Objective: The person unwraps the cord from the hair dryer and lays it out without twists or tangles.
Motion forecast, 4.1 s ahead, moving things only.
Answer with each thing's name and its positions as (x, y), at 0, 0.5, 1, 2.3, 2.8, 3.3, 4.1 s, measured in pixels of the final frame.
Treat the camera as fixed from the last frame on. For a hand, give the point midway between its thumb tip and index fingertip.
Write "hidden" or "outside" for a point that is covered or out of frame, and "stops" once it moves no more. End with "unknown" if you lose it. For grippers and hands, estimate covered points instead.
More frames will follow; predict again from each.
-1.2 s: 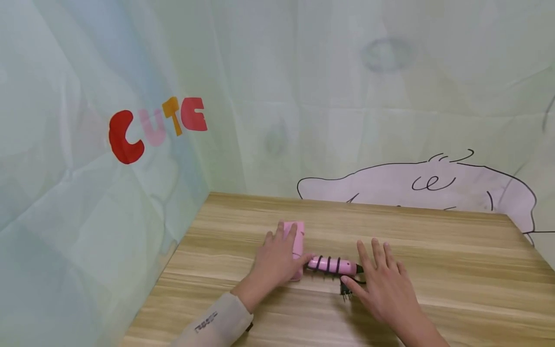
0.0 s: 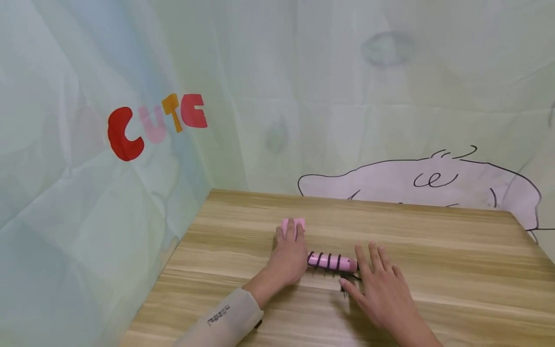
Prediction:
pink hair dryer with black cord: (314, 258) (314, 258) (313, 259) (313, 255) (327, 256) (326, 257) (318, 252)
left hand: (292, 236) (290, 234) (292, 234) (287, 228) (299, 222) (299, 226) (291, 221)
right hand: (337, 259) (342, 269) (336, 284) (341, 285) (341, 289) (342, 283) (346, 271)

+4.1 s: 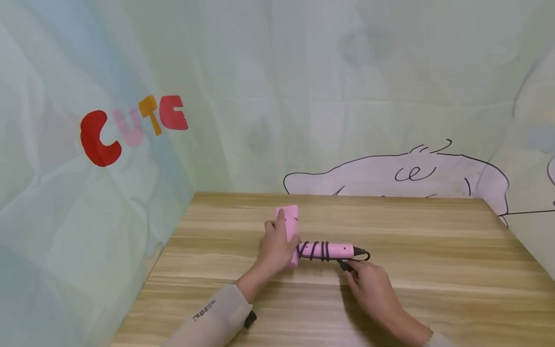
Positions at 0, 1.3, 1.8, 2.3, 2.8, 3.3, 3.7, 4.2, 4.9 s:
pink hair dryer with black cord: (306, 250) (304, 255) (302, 258) (302, 260) (296, 256) (292, 248) (289, 241) (296, 258) (291, 254)
left hand: (278, 220) (275, 224) (275, 226) (275, 229) (272, 227) (269, 218) (262, 211) (271, 224) (266, 225)
right hand: (334, 266) (350, 242) (338, 246) (328, 251) (325, 261) (331, 284) (339, 280) (349, 246) (343, 232)

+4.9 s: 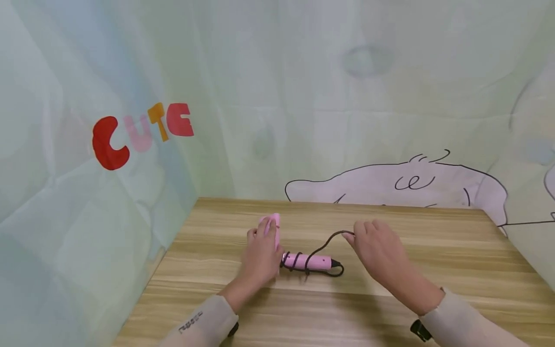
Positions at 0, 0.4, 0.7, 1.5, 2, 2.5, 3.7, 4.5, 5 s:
pink hair dryer with black cord: (292, 260) (284, 245) (281, 234) (292, 262) (294, 267) (292, 254) (292, 242) (296, 265) (300, 279)
left hand: (268, 230) (259, 219) (254, 209) (267, 227) (271, 234) (268, 226) (265, 213) (274, 228) (281, 242)
right hand: (344, 239) (344, 287) (347, 304) (355, 232) (358, 220) (365, 254) (364, 277) (364, 231) (374, 197)

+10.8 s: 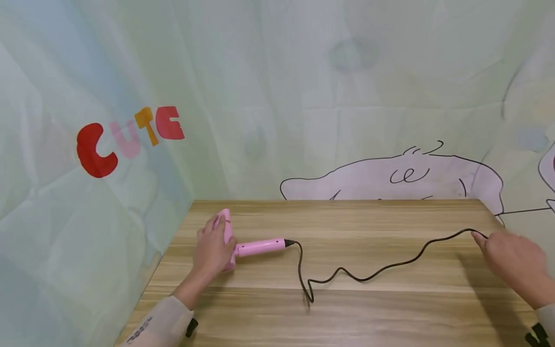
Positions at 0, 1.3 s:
right hand: (472, 245) (483, 257)

